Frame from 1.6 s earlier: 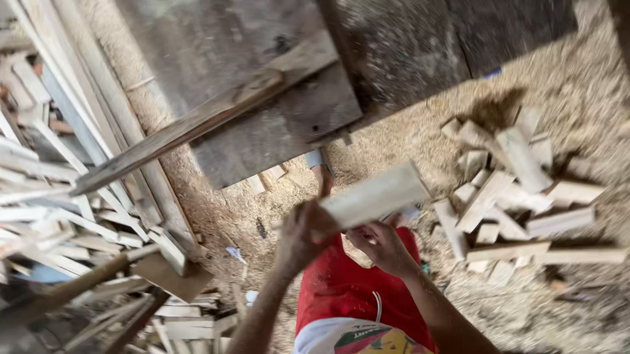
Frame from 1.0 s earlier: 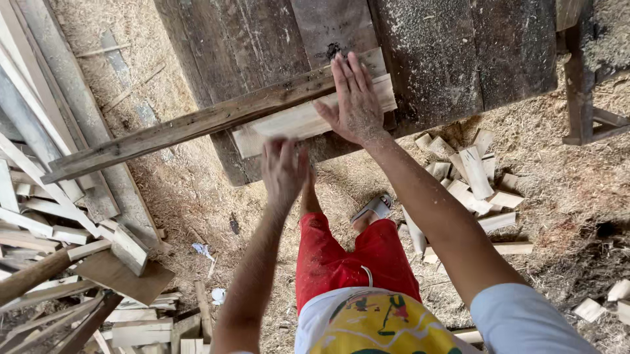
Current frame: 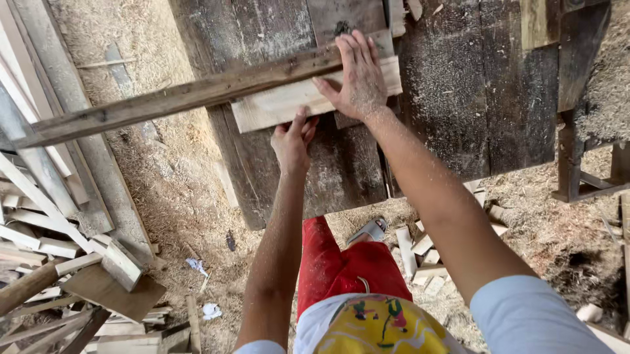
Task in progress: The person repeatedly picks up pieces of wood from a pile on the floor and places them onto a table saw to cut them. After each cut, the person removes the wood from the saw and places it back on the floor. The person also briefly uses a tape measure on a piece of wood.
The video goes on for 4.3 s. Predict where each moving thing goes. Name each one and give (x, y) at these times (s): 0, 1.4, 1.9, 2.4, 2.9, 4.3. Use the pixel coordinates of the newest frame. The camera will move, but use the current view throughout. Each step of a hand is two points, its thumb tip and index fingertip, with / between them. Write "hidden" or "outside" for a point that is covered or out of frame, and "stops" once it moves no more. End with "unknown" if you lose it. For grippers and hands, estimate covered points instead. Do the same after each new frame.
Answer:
wooden saw sled with long fence: (222, 88) (226, 85) (218, 57) (216, 34) (214, 50) (247, 190)
pale wooden plank: (315, 95) (318, 91) (309, 66) (305, 45) (307, 58) (396, 126)
left hand: (300, 110)/(298, 113) (301, 107)/(298, 110) (294, 78)/(293, 86) (289, 58)/(290, 65) (294, 73)/(300, 78) (364, 144)/(357, 124)
right hand: (306, 75)/(334, 23) (311, 68)/(337, 18) (300, 34)/outside (298, 14)/outside unknown

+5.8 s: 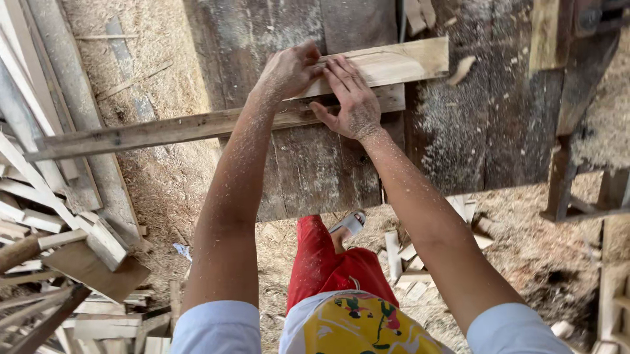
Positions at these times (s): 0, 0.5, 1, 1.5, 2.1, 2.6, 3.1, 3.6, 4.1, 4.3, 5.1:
wooden saw sled with long fence: (222, 124) (214, 100) (223, 137) (280, 182) (280, 182) (280, 182) (280, 182) (280, 182) (280, 182) (280, 182) (234, 142)
pale wooden plank: (366, 68) (372, 47) (362, 77) (277, 174) (241, 178) stops
yellowish wooden plank: (417, 276) (417, 276) (417, 276) (417, 276) (417, 276) (417, 276) (413, 281) (424, 306) (369, 238) (337, 191) (337, 148)
left hand: (322, 68)/(315, 59) (321, 40)/(315, 32) (326, 94)/(326, 69) (270, 265)/(266, 258) (292, 247)/(282, 239) (310, 281)/(290, 249) (313, 280)/(296, 250) (372, 288)/(358, 268) (346, 247)/(344, 240) (307, 206)/(312, 198) (305, 157)/(303, 158)
right hand: (310, 104)/(327, 63) (306, 71)/(322, 32) (306, 112)/(324, 65) (405, 249)/(406, 238) (412, 291)/(405, 292) (397, 272)/(398, 282) (404, 274)/(398, 280) (414, 338)/(402, 316) (424, 282)/(436, 262) (361, 243)/(365, 227) (316, 149)/(342, 104)

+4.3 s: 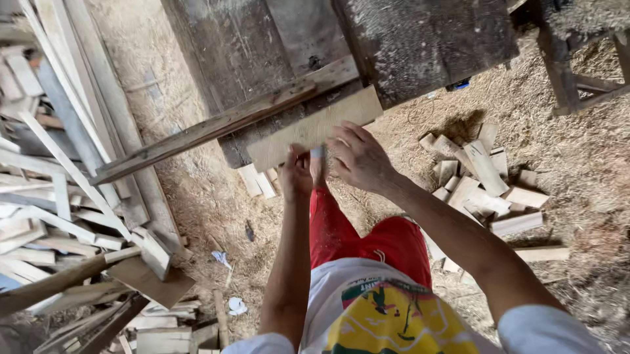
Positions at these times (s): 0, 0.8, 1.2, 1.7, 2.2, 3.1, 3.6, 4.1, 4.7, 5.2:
wooden saw sled with long fence: (236, 118) (207, 95) (184, 48) (169, 18) (164, 1) (207, 105) stops
yellowish wooden plank: (315, 128) (293, 85) (272, 34) (259, 3) outside (290, 93) (395, 24) outside outside (336, 25)
left hand: (290, 148)/(296, 142) (277, 101)/(281, 109) (261, 54)/(272, 64) (249, 25)/(260, 36) (245, 8)/(257, 24) (286, 104)/(294, 111) (325, 97)/(331, 96) (273, 149)/(277, 144) (313, 146)/(317, 144) (299, 49)/(303, 25)
right hand: (338, 160)/(334, 138) (275, 78)/(285, 29) (255, 22)/outside outside outside (313, 103)/(318, 45) (404, 78)/(440, 40) outside outside (370, 14)/(368, 10)

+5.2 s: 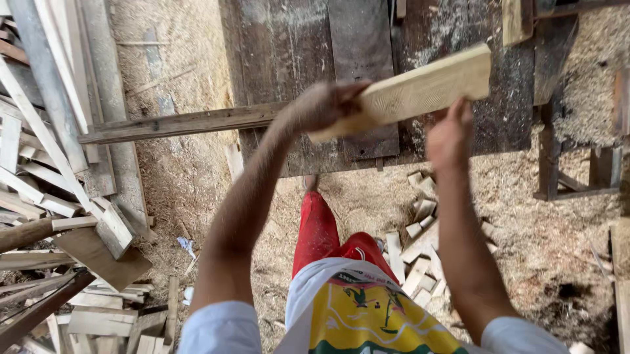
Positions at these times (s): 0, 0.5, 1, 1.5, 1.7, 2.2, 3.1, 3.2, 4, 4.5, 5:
wooden saw sled with long fence: (241, 117) (241, 117) (246, 128) (241, 88) (233, 79) (233, 47) (280, 131) stops
yellowish wooden plank: (404, 93) (363, 80) (361, 90) (360, 47) (359, 35) (353, 1) (433, 121) (435, 122) (329, 116) hidden hidden
left hand: (362, 103)/(371, 80) (345, 79)/(336, 69) (339, 89)/(332, 81) (333, 44)/(328, 40) (333, 30)/(329, 26) outside (413, 150)/(407, 147) (388, 170)/(386, 165) (304, 219)/(313, 213) (274, 269)/(283, 266) (296, 222)/(285, 220)
right hand: (442, 101)/(434, 88) (413, 69)/(412, 67) (360, 134)/(364, 98) (357, 84)/(357, 55) (349, 76)/(356, 40) (343, 45)/(350, 2) (443, 144)/(438, 145) (448, 142)/(443, 144) (370, 148)/(369, 139) (348, 220)/(351, 214) (432, 253)/(428, 254)

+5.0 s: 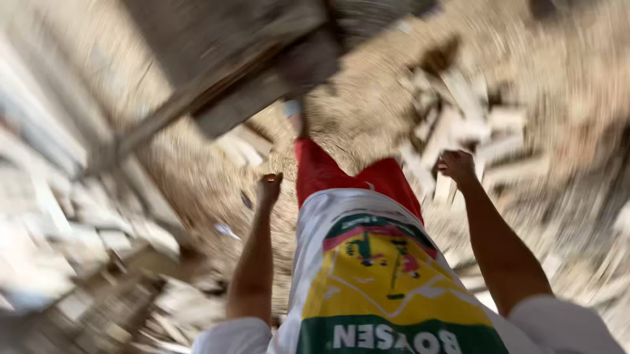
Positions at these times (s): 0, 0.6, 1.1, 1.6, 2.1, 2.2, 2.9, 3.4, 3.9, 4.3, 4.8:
wooden saw sled with long fence: (217, 84) (217, 84) (217, 84) (217, 84) (217, 84) (217, 84) (181, 76) (159, 57) outside outside outside
whitish wooden plank: (419, 167) (419, 167) (422, 176) (459, 184) (349, 124) (311, 123) (252, 55) (232, 24) outside outside outside
left hand: (285, 170)/(277, 173) (393, 249)/(396, 241) (393, 251)/(395, 244) (410, 212)/(417, 198) (363, 165)/(372, 132) (329, 146)/(330, 109) (268, 89)/(257, 78) (232, 49)/(239, 56) outside outside outside
right hand: (436, 144)/(434, 148) (394, 198)/(390, 200) (413, 171)/(405, 169) (425, 185)/(420, 182) (378, 126)/(376, 116) (343, 112)/(336, 103) (237, 53)/outside (214, 21)/outside outside outside outside

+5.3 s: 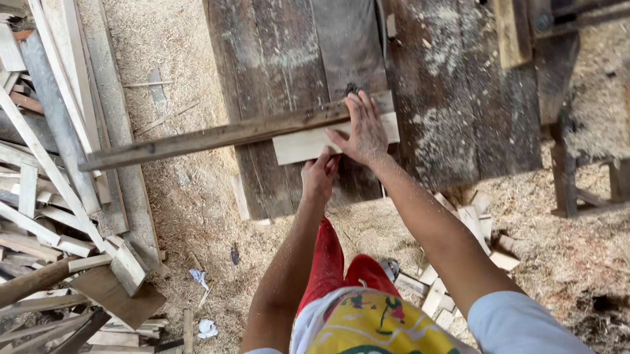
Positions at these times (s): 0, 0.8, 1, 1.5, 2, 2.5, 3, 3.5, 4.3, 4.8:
wooden saw sled with long fence: (246, 132) (239, 194) (239, 194) (238, 198) (235, 134) (232, 110) (240, 146) (237, 146) (232, 148) (232, 148)
whitish wooden plank: (336, 139) (379, 130) (368, 138) (358, 145) (352, 91) (349, 69) (344, 102) (227, 218) (261, 207) (261, 207)
left hand: (325, 141)/(327, 144) (345, 142)/(331, 129) (332, 150)/(324, 139) (325, 153)/(318, 143) (311, 82)/(306, 77) (308, 52)/(301, 50) (315, 94)/(310, 88) (220, 297)/(220, 277) outside/(307, 353) (238, 330)/(237, 320)
right hand: (318, 127)/(342, 84) (431, 132)/(427, 130) (414, 142)/(413, 139) (327, 190)/(341, 145) (313, 119)/(329, 81) (305, 87)/(322, 46) (313, 127)/(328, 85) (414, 267)/(416, 259) outside outside

